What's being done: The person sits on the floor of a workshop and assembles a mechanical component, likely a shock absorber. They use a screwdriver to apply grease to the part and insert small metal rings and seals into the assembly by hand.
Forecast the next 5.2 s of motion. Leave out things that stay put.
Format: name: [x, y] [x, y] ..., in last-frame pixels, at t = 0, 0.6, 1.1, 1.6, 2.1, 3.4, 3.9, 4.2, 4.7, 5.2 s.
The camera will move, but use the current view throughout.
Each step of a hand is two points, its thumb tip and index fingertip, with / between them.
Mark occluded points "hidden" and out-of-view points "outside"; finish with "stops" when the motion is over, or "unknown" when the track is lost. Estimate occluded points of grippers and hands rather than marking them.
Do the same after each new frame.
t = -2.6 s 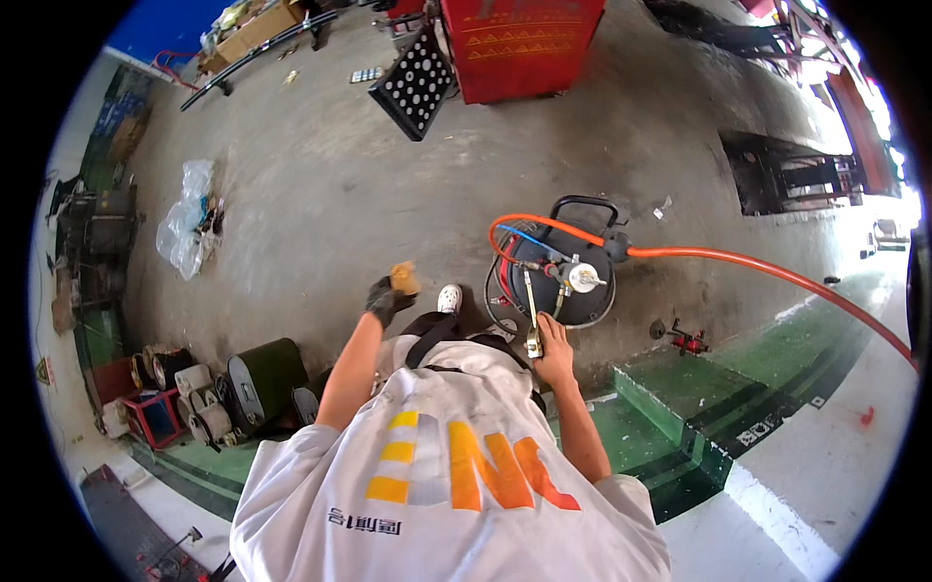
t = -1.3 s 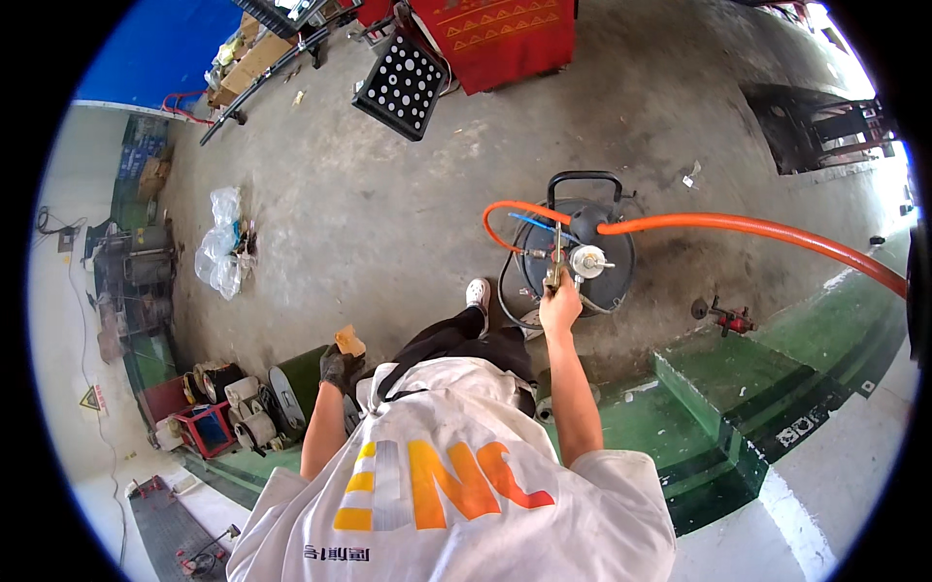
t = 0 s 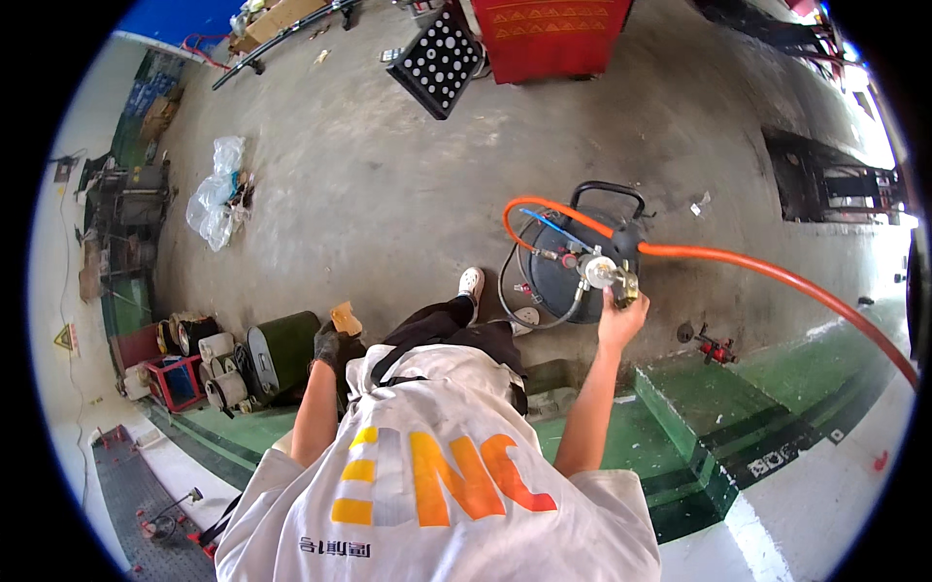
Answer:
cardboard scrap with grease: [345, 317] [320, 264] [377, 146] [519, 60] [697, 76] outside outside outside hidden hidden
left hand: [353, 333]/[350, 322] [325, 273]/[325, 265] [368, 153]/[377, 146] [514, 60]/[519, 61] [692, 76]/[696, 80] outside outside outside unknown
right hand: [609, 289]/[630, 284] [589, 346]/[585, 351] [423, 335]/[418, 334] [483, 218]/[477, 221] [675, 178]/[669, 181] outside outside unknown

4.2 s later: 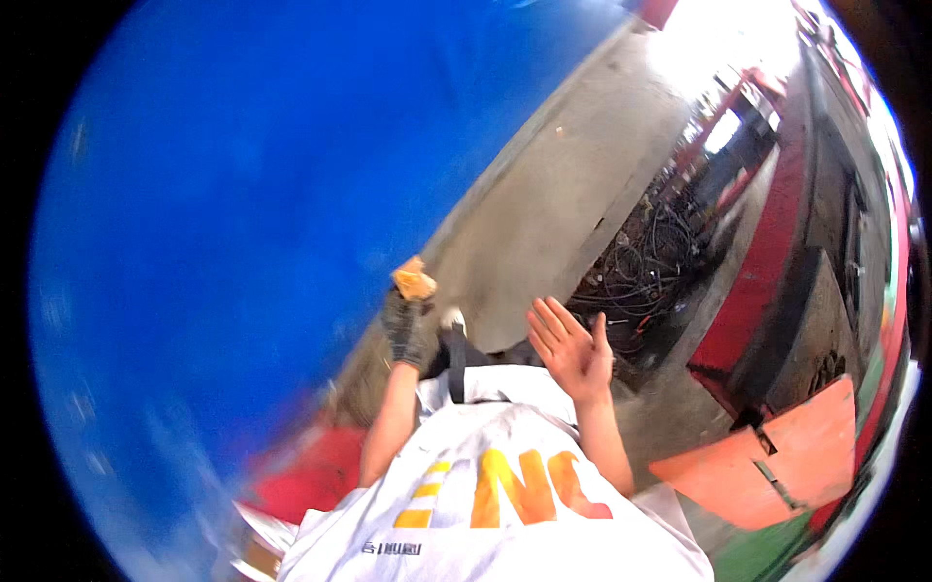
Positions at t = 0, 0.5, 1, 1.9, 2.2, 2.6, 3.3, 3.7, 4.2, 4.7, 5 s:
cardboard scrap with grease: [414, 279] [614, 77] [677, 17] outside outside outside outside outside outside outside outside
left hand: [425, 297]/[417, 283] [606, 76]/[605, 70] [667, 15]/[668, 13] outside outside outside outside outside outside outside outside
right hand: [604, 317]/[552, 305] [581, 114]/[576, 107] [672, 23]/[662, 23] outside [743, 7]/[743, 8] outside outside outside outside stops

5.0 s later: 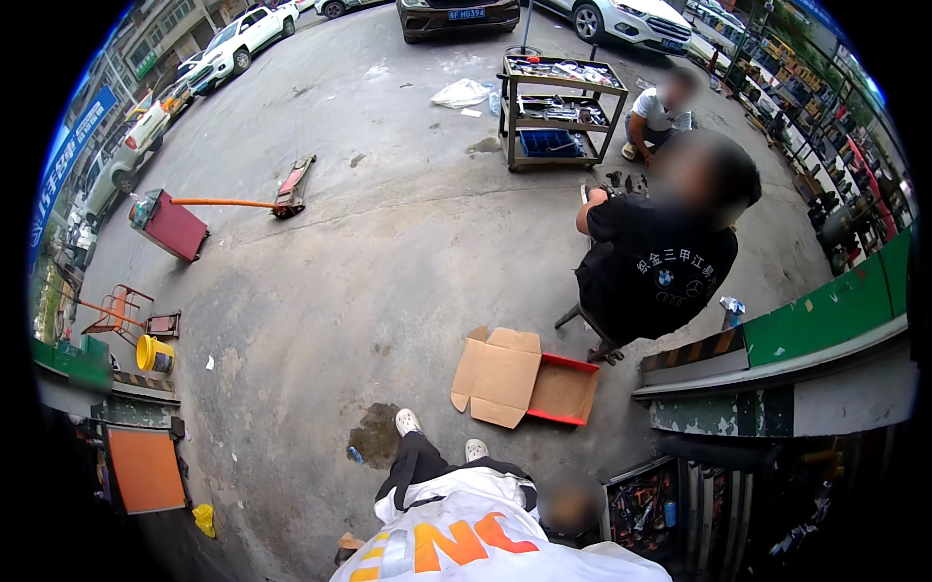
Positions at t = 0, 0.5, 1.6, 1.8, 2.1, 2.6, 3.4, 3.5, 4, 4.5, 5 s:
cardboard scrap with grease: [349, 543] [311, 265] [548, 124] [578, 142] [594, 172] [618, 192] [631, 193] stops
small metal bearing cap: hidden hidden hidden hidden [640, 225] [640, 225] [640, 225] [640, 225] [640, 225] [624, 205] [624, 186]
left hand: [354, 523]/[353, 518] [312, 271]/[313, 267] [540, 126]/[541, 129] [570, 143]/[572, 145] [588, 170]/[588, 174] [613, 189]/[614, 194] [627, 193]/[627, 192] [629, 194]/[628, 192] [630, 186]/[627, 184] [618, 196]/[616, 201] [624, 185]/[626, 191]
right hand: [563, 478]/[559, 487] [533, 378]/[527, 390] [559, 192]/[559, 196] [544, 152]/[547, 157] [537, 98]/[536, 101] [597, 170]/[596, 173] [625, 226]/[626, 228] [625, 227]/[626, 229] [635, 233]/[642, 235] [623, 208]/[628, 207] [622, 195]/[626, 194]

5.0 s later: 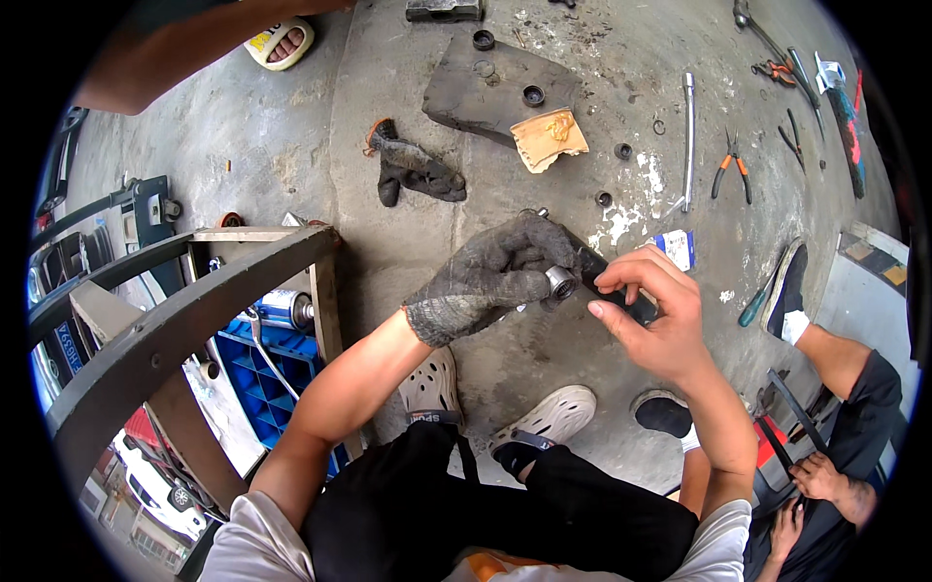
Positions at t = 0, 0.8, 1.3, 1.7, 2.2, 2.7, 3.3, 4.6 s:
small metal bearing cap: [561, 284] [429, 218] [393, 217] [361, 232] [433, 223] [439, 235] [444, 224] [439, 229]
loose dark work glove with orange cuff: [412, 166] [412, 166] [412, 166] [412, 166] [456, 238] [475, 255] [473, 249] [462, 295]
left hand: [556, 284]/[569, 255] [410, 212]/[431, 205] [375, 210]/[395, 212] [345, 222]/[365, 221] [421, 210]/[431, 211] [433, 223]/[442, 221] [434, 214]/[444, 210] [421, 222]/[441, 206]
right hand: [597, 305]/[606, 285] [558, 386]/[553, 381] [493, 270]/[492, 264] [428, 187]/[424, 172] [461, 232]/[457, 218] [456, 231]/[456, 220] [464, 231]/[465, 218] [461, 289]/[460, 281]

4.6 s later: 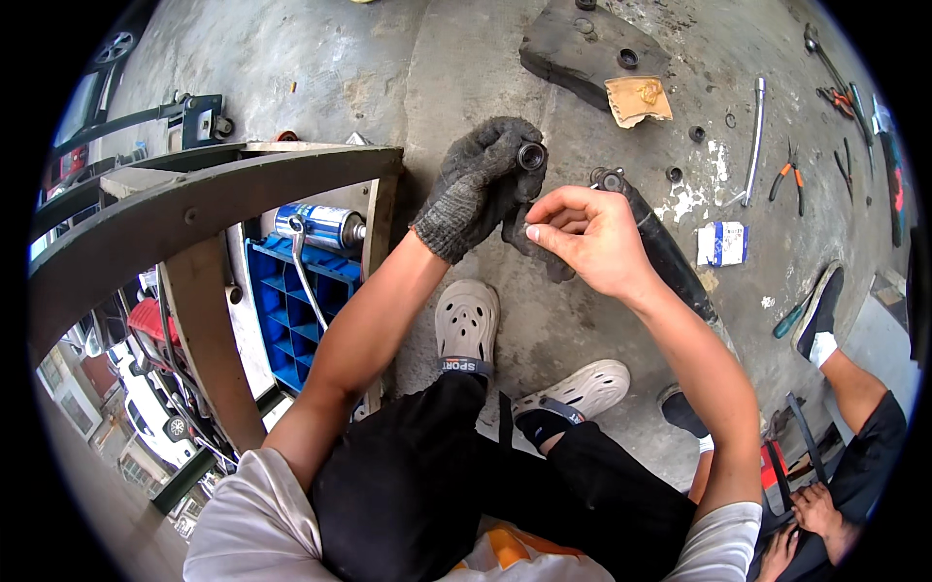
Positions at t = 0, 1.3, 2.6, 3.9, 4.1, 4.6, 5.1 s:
small metal bearing cap: [532, 156] [554, 275] [502, 182] [604, 169] [606, 168] stops
loose dark work glove with orange cuff: [533, 236] [479, 180] [517, 188] [500, 183] stops
black drive shaft with universal joint: [668, 266] [668, 266] [668, 266] [661, 191] stops
left hand: [517, 143]/[535, 137] [546, 282]/[581, 238] [492, 185]/[503, 169] [612, 174]/[606, 164] stops
right hand: [538, 225]/[538, 217] [585, 278]/[565, 263] [626, 314]/[631, 307] [649, 213]/[663, 183] stops

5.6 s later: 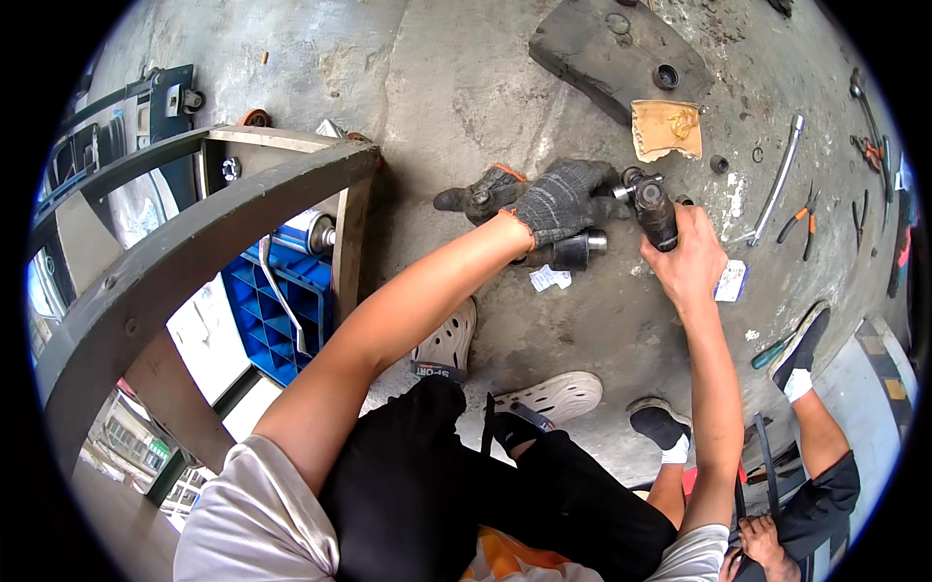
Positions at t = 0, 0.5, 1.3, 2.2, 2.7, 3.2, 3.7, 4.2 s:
small metal bearing cap: [615, 192] [620, 203] [624, 209] [619, 196] [621, 193] [622, 193] [592, 213] hidden
black drive shaft with universal joint: [660, 226] [660, 236] [661, 243] [663, 230] [660, 226] [659, 226] [632, 241] [629, 237]
left hand: [617, 210]/[612, 185] [608, 214]/[616, 195] [602, 215]/[614, 201] [628, 207]/[612, 197] [625, 208]/[613, 195] [624, 210]/[606, 196] [603, 225]/[582, 212] [601, 229]/[577, 215]
right hand: [655, 238]/[676, 206] [655, 243]/[674, 208] [653, 248]/[673, 209] [657, 238]/[675, 204] [655, 238]/[673, 204] [652, 236]/[672, 204] [631, 252]/[647, 217] [624, 253]/[646, 217]

